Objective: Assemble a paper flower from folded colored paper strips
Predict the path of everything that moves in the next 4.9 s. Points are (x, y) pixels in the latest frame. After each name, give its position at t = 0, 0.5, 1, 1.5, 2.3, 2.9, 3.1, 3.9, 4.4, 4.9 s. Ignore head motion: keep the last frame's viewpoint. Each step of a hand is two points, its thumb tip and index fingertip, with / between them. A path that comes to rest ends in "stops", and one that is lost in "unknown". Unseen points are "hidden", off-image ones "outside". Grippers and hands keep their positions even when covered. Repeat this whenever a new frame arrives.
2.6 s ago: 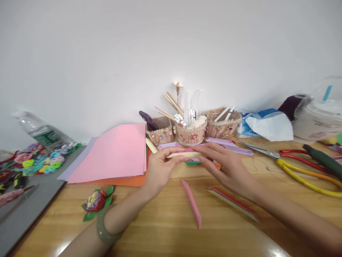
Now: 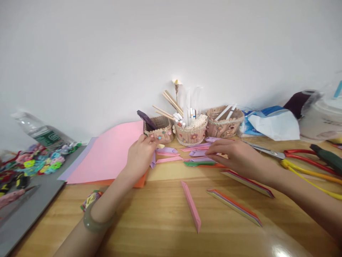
yellow folded paper strip: (160, 146) (186, 162) (184, 164) (183, 163) (183, 161) (183, 162) (182, 161) (183, 161) (185, 162) (180, 167)
purple folded paper strip: (199, 153) (199, 153) (199, 153) (199, 153) (199, 153) (199, 153) (200, 149) (196, 150) (191, 150) (188, 155)
left hand: (154, 146)/(160, 144) (190, 161)/(191, 161) (187, 164)/(191, 159) (188, 157)/(187, 156) (185, 158)/(185, 156) (185, 158)/(185, 156) (185, 157)/(185, 155) (186, 159)/(185, 155) (188, 161)/(186, 155) (190, 161)/(183, 160)
right hand: (211, 154)/(206, 157) (211, 155)/(206, 159) (210, 155)/(207, 160) (211, 153)/(207, 158) (216, 160)/(210, 164) (210, 157)/(204, 160) (211, 151)/(205, 153) unknown

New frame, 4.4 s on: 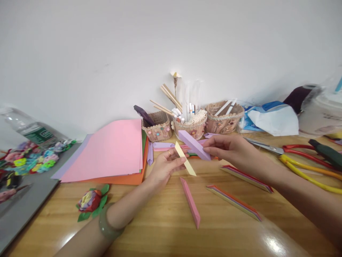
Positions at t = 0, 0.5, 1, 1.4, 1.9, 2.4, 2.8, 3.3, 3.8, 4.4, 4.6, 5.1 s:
yellow folded paper strip: (185, 158) (180, 163) (183, 159) (179, 155) (179, 155) (183, 157) (180, 156) (180, 154) (180, 152) hidden hidden hidden
purple folded paper strip: (194, 145) (191, 151) (183, 156) (187, 156) (184, 154) (188, 152) (183, 154) (182, 156) (182, 155) (181, 153) (179, 149) (173, 146)
pink folded paper strip: (190, 203) (190, 203) (190, 203) (190, 203) (190, 203) (190, 203) (190, 203) (190, 203) (190, 203) (190, 203) (190, 203) (180, 193)
left hand: (187, 158)/(185, 151) (189, 157)/(182, 157) (194, 164)/(193, 154) (191, 161)/(188, 163) (192, 161)/(188, 162) (192, 161)/(189, 163) (193, 162)/(191, 160) (186, 156)/(191, 150) (181, 153)/(183, 148) (185, 156)/(186, 152) (178, 148)/(179, 142) (173, 144)/(173, 139)
right hand: (204, 149)/(201, 153) (201, 154)/(201, 160) (199, 165)/(196, 168) (200, 163)/(198, 166) (201, 167)/(195, 169) (203, 165)/(195, 161) (199, 168)/(194, 168) (195, 167)/(186, 162) (201, 164)/(189, 159) (198, 165)/(185, 157) (201, 163)/(188, 152) (191, 204)/(195, 219)

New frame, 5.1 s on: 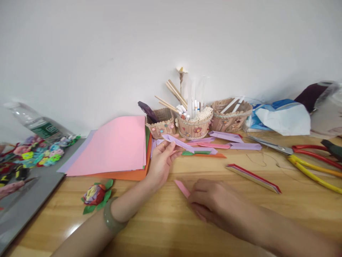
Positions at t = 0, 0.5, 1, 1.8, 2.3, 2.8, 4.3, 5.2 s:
yellow folded paper strip: hidden hidden hidden hidden hidden hidden (184, 158) (196, 154)
purple folded paper strip: (178, 143) (196, 158) (198, 167) (187, 160) (185, 158) (191, 161) hidden hidden
pink folded paper strip: (184, 191) (199, 153) (194, 161) (186, 157) (185, 155) (191, 159) hidden hidden
orange folded paper strip: (213, 156) (213, 156) (213, 156) (213, 156) (202, 146) (192, 152) hidden hidden
left hand: (178, 141)/(178, 136) (192, 154)/(195, 154) (196, 156)/(200, 158) (190, 153)/(191, 151) (188, 151)/(189, 150) (194, 156)/(197, 152) (185, 149)/(185, 147) (189, 149)/(190, 146)
right hand: (195, 201)/(199, 216) (204, 157)/(198, 154) (199, 165)/(191, 163) (213, 145)/(207, 145) (210, 150)/(208, 153) (201, 162)/(194, 163) (196, 162)/(188, 161) (211, 153)/(204, 156)

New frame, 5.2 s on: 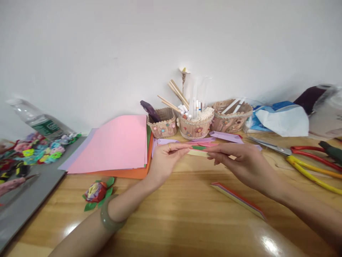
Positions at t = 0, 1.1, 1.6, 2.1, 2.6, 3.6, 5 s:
red-topped stack of folded paper strips: hidden (260, 182) (260, 184) (249, 186) (247, 183) (236, 177) (243, 195)
yellow folded paper strip: (198, 153) (265, 163) (261, 166) (246, 178) hidden hidden hidden
orange folded paper strip: hidden (267, 160) (262, 164) (247, 176) (248, 179) (237, 174) (243, 191)
left hand: (190, 149)/(192, 145) (240, 172)/(239, 175) (236, 170)/(239, 178) (230, 175)/(234, 181) (228, 171)/(234, 179) (237, 197)/(234, 187) (230, 186)/(235, 193)
right hand: (212, 153)/(206, 156) (288, 169)/(272, 166) (282, 173)/(266, 170) (262, 180)/(246, 177) (260, 181)/(244, 180) (255, 186)/(245, 185) (251, 197)/(243, 200)

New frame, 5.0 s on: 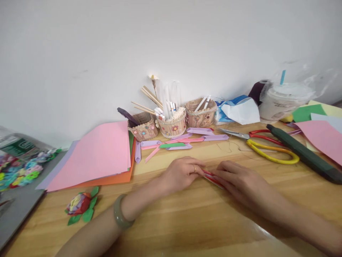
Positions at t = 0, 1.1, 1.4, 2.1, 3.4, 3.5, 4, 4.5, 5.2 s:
red-topped stack of folded paper strips: (212, 177) (201, 167) (199, 164) (198, 165) (199, 165) (199, 164) (200, 159) (185, 151) (184, 159)
orange-topped stack of folded paper strips: (212, 181) (201, 171) (199, 167) (198, 169) (199, 167) (200, 167) (199, 161) (183, 153) (182, 161)
yellow folded paper strip: hidden hidden hidden hidden hidden hidden (201, 158) (187, 150) (187, 158)
orange folded paper strip: (212, 174) (201, 164) (199, 161) (198, 161) hidden hidden hidden hidden hidden
left hand: (202, 172)/(207, 178) (196, 174)/(193, 159) (193, 166)/(190, 154) (199, 171)/(189, 153) (196, 169)/(199, 164) (197, 167)/(200, 166) (194, 157)/(193, 142) (184, 139)/(187, 146) (187, 145)/(189, 151)
right hand: (218, 177)/(214, 182) (226, 174)/(211, 163) (220, 170)/(206, 161) (213, 173)/(202, 152) (213, 171)/(200, 161) (212, 171)/(200, 161) (200, 158)/(191, 157) (191, 150)/(189, 154) (191, 177)/(182, 142)

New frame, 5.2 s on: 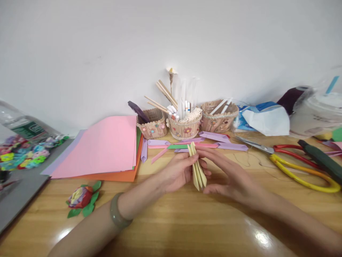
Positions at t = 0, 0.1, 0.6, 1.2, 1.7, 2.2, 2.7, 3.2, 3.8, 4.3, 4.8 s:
red-topped stack of folded paper strips: (197, 168) (198, 168) (201, 174) (200, 175) (200, 174) (199, 175) (200, 176) (200, 174) (198, 172) (200, 180) (201, 179)
orange-topped stack of folded paper strips: (194, 169) (195, 170) (197, 176) (196, 176) (196, 175) (195, 175) (196, 177) (195, 175) (193, 173) (197, 179) (197, 179)
yellow folded paper strip: (200, 167) (201, 168) (204, 172) (204, 170) (203, 173) (203, 174) (205, 175) (204, 174) (202, 172) (205, 180) (205, 178)
left hand: (202, 153)/(204, 160) (203, 153)/(203, 161) (208, 161)/(210, 165) (209, 164)/(214, 166) (208, 161)/(211, 164) (203, 163)/(210, 161) (204, 162)/(208, 164) (208, 161)/(207, 165) (208, 160)/(209, 162) (218, 172)/(212, 185) (212, 162)/(219, 180)
right hand: (203, 189)/(197, 149) (204, 195)/(198, 149) (207, 194)/(201, 149) (204, 193)/(202, 142) (201, 169)/(194, 149) (204, 190)/(193, 158) (202, 193)/(195, 153) (204, 190)/(193, 155) (204, 189)/(195, 155) (208, 168)/(200, 159) (212, 165)/(212, 168)

